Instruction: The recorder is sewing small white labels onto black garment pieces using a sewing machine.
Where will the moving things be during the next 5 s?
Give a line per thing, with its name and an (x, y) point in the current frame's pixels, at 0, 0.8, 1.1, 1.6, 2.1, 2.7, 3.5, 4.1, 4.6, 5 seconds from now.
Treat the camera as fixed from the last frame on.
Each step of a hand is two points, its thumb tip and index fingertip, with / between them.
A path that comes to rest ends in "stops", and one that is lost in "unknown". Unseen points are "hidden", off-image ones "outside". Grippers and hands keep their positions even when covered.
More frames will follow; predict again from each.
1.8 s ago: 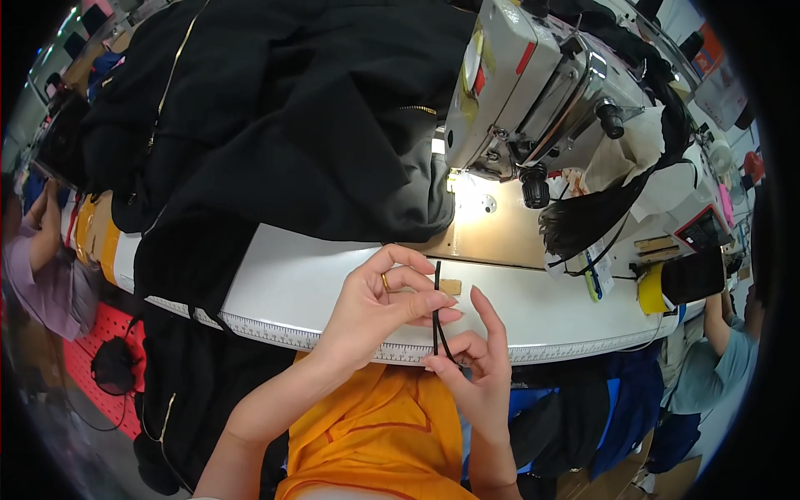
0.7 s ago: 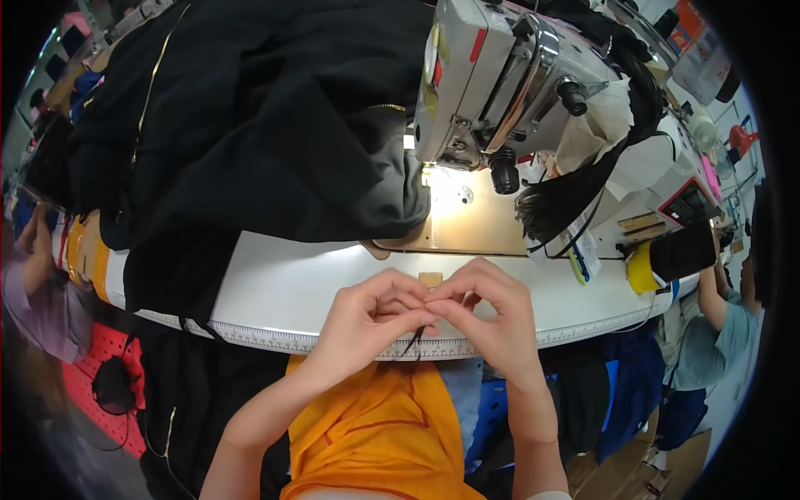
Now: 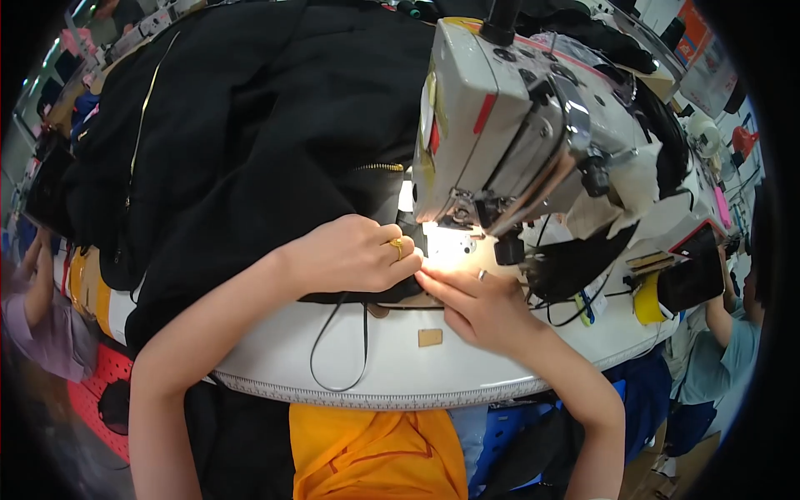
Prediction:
black garment with gold zipper: (300, 187) (308, 197) (309, 197) (305, 186) (296, 197) (290, 203) (309, 194) (311, 183) (249, 172) (263, 169)
thin black ribbon: (340, 340) (346, 347) (347, 348) (357, 329) (350, 348) (321, 348) (346, 344) hidden hidden hidden
left hand: (392, 258)/(396, 253) (422, 298)/(402, 252) (426, 291)/(408, 243) (397, 251)/(395, 235) (396, 260)/(397, 249) (399, 307)/(402, 272) (418, 277)/(413, 247) (430, 270)/(416, 257) (100, 181)/(116, 167) (115, 206)/(129, 194)
right hand: (447, 303)/(418, 278) (446, 301)/(420, 271) (446, 301)/(422, 271) (447, 292)/(420, 265) (413, 274)/(413, 240) (435, 280)/(433, 268) (456, 250)/(457, 243) (475, 238)/(476, 228) (378, 338)/(358, 313) (181, 320)/(205, 291)

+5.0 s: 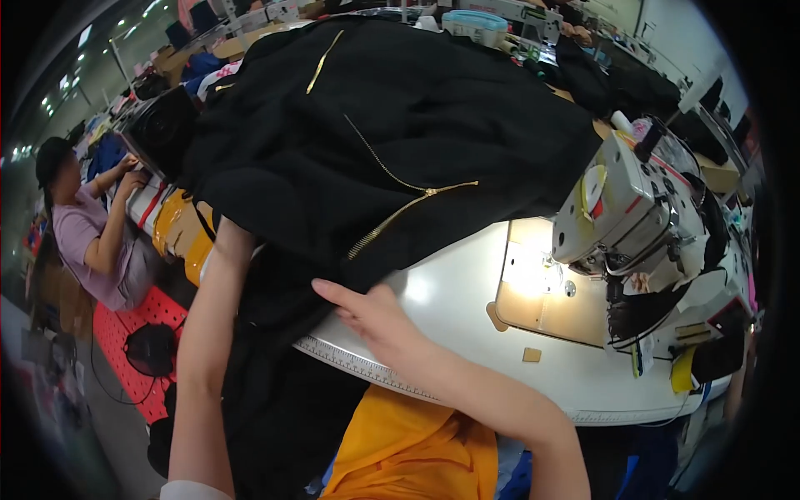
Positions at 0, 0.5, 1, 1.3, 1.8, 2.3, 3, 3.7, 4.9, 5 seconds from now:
black garment with gold zipper: (388, 181) (403, 271) (444, 274) (433, 288) (447, 265) (490, 278) (476, 201) (470, 196) (472, 231) (472, 231)
left hand: (239, 166)/(255, 160) (219, 207)/(231, 196) (446, 252)/(450, 228) (499, 234)/(492, 220) (467, 218)/(455, 178) (509, 234)/(506, 213) (501, 291)/(522, 286) (490, 276)/(523, 282) (509, 341)/(545, 329) (531, 405)/(554, 383)
right hand: (321, 289)/(336, 272) (385, 401)/(383, 359) (446, 405)/(466, 345) (430, 415)/(425, 379) (521, 380)/(518, 380) (528, 324)/(516, 301) (533, 313)/(526, 291) (552, 375)/(546, 364) (568, 397)/(582, 360) (545, 417)/(562, 384)

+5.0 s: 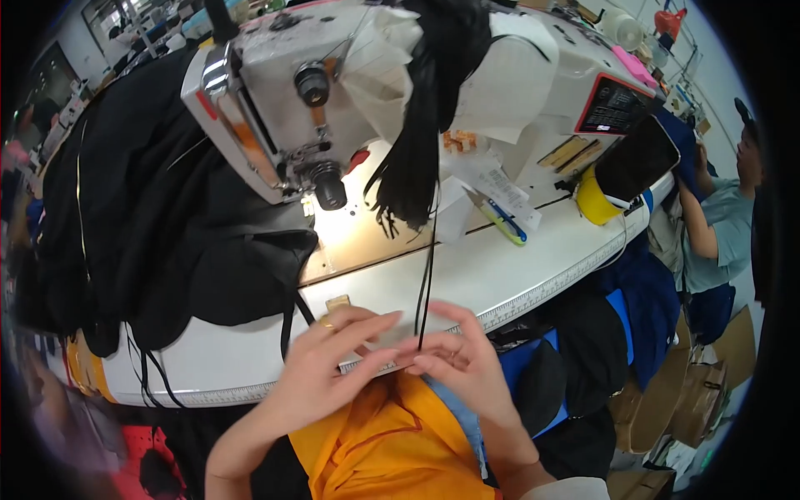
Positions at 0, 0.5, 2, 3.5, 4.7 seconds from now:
thin black ribbon: (426, 287) (380, 393) (318, 372) (317, 354) (317, 323)
left hand: (381, 356)/(391, 320) (241, 442)/(251, 437) (304, 360)/(304, 342) (238, 305)/(232, 287) (325, 328)/(319, 304)
right hand: (418, 356)/(423, 307) (486, 341)/(483, 332) (352, 406)/(370, 329) (384, 413)/(368, 371) (327, 322)/(312, 312)

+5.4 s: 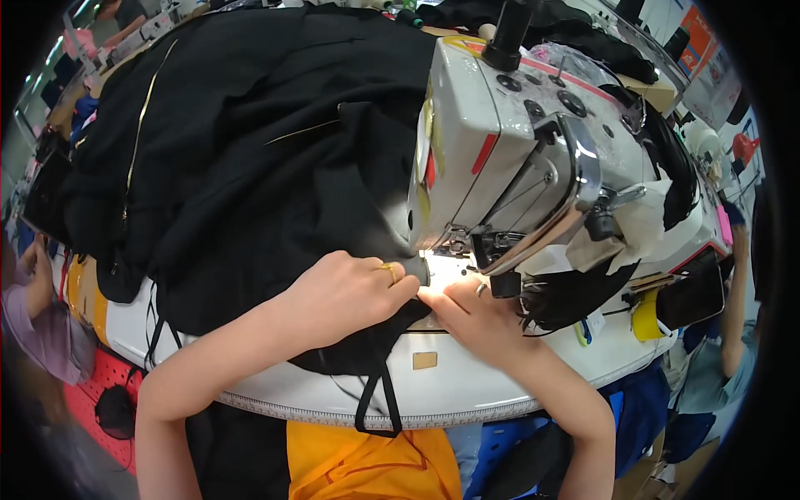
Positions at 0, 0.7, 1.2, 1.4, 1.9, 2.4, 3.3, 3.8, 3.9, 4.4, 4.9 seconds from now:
black garment with gold zipper: (306, 206) (304, 215) (306, 203) (299, 196) (298, 193) (299, 217) (305, 203) (300, 208) (300, 204) (278, 225) (295, 281)
thin black ribbon: (344, 369) (325, 381) (318, 341) (307, 329) (307, 324) (318, 375) hidden hidden hidden hidden hidden
left hand: (386, 289)/(391, 283) (408, 301)/(402, 289) (397, 297)/(402, 261) (390, 283)/(404, 254) (393, 271)/(396, 251) (395, 299)/(397, 287) (409, 307)/(401, 266) (396, 293)/(404, 264) (399, 291)/(409, 261) (403, 322)/(390, 283) (214, 269)/(208, 252)
right hand: (439, 313)/(421, 292) (443, 312)/(432, 301) (439, 286)/(431, 268) (427, 277)/(424, 262) (443, 278)/(424, 267) (424, 299)/(422, 282) (449, 278)/(444, 260) (451, 270)/(447, 253) (453, 269)/(449, 253) (466, 273)/(462, 259) (421, 333)/(384, 311)

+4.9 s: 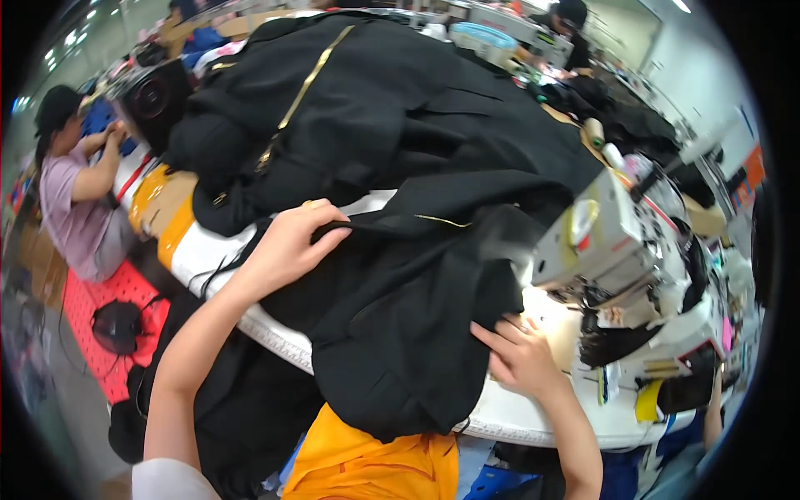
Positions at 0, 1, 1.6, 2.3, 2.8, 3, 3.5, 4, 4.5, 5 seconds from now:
black garment with gold zipper: (419, 281) (325, 155) (403, 220) (442, 252) (439, 259) (447, 228) (460, 240) (468, 240) (469, 262) (483, 258)
white printed label: hidden hidden hidden hidden hidden hidden hidden hidden (610, 358) (539, 392)
left hand: (347, 244)/(346, 227) outside (426, 317)/(460, 271) (442, 310)/(488, 304) (453, 316)/(493, 299) (475, 285)/(508, 275) (477, 305)/(501, 284) (474, 306)/(497, 287) (449, 370)/(486, 359) (463, 371)/(500, 367)
right hand: (490, 357)/(471, 330) (318, 343)/(295, 303) (429, 380)/(404, 353) (430, 461)/(413, 430) (492, 401)/(489, 374) (497, 383)/(500, 352) (502, 400)/(499, 371) (496, 406)/(496, 373) (571, 358)/(583, 348) (544, 414)/(544, 412)

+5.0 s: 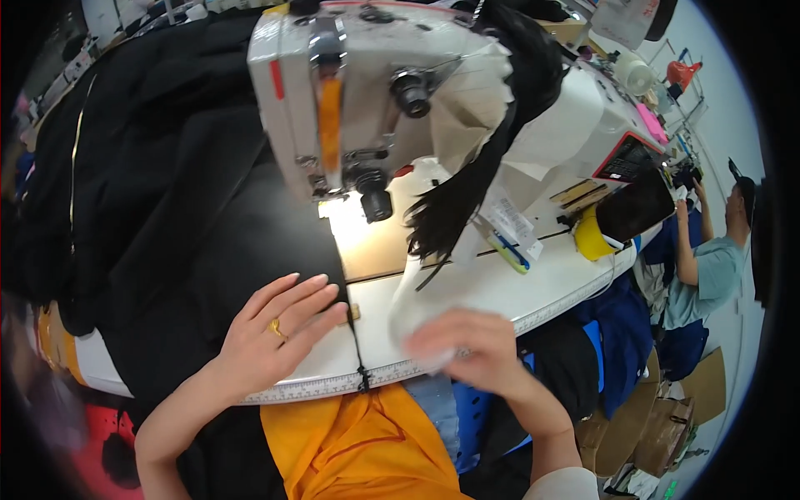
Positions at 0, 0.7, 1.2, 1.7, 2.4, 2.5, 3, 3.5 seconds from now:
black garment with gold zipper: (212, 219) (193, 238) (193, 238) (193, 238) (193, 238) (193, 238) (204, 198) (199, 194)
white printed label: (410, 312) (346, 361) (319, 346) (316, 320) (312, 278) (314, 261) (324, 232) (321, 226)
left hand: (312, 331)/(341, 309) (351, 376)/(331, 354) (333, 344)/(318, 325) (331, 316)/(312, 314) (328, 295)/(333, 289) (326, 283)/(334, 274) (307, 250)/(316, 246) (305, 251)/(318, 241)
right hand: (433, 334)/(431, 332) (383, 353)/(371, 330) (354, 324)/(348, 314) (351, 295)/(343, 292) (356, 266)/(347, 268) (356, 254)/(349, 256) (371, 293)/(344, 274) (372, 294)/(344, 276)

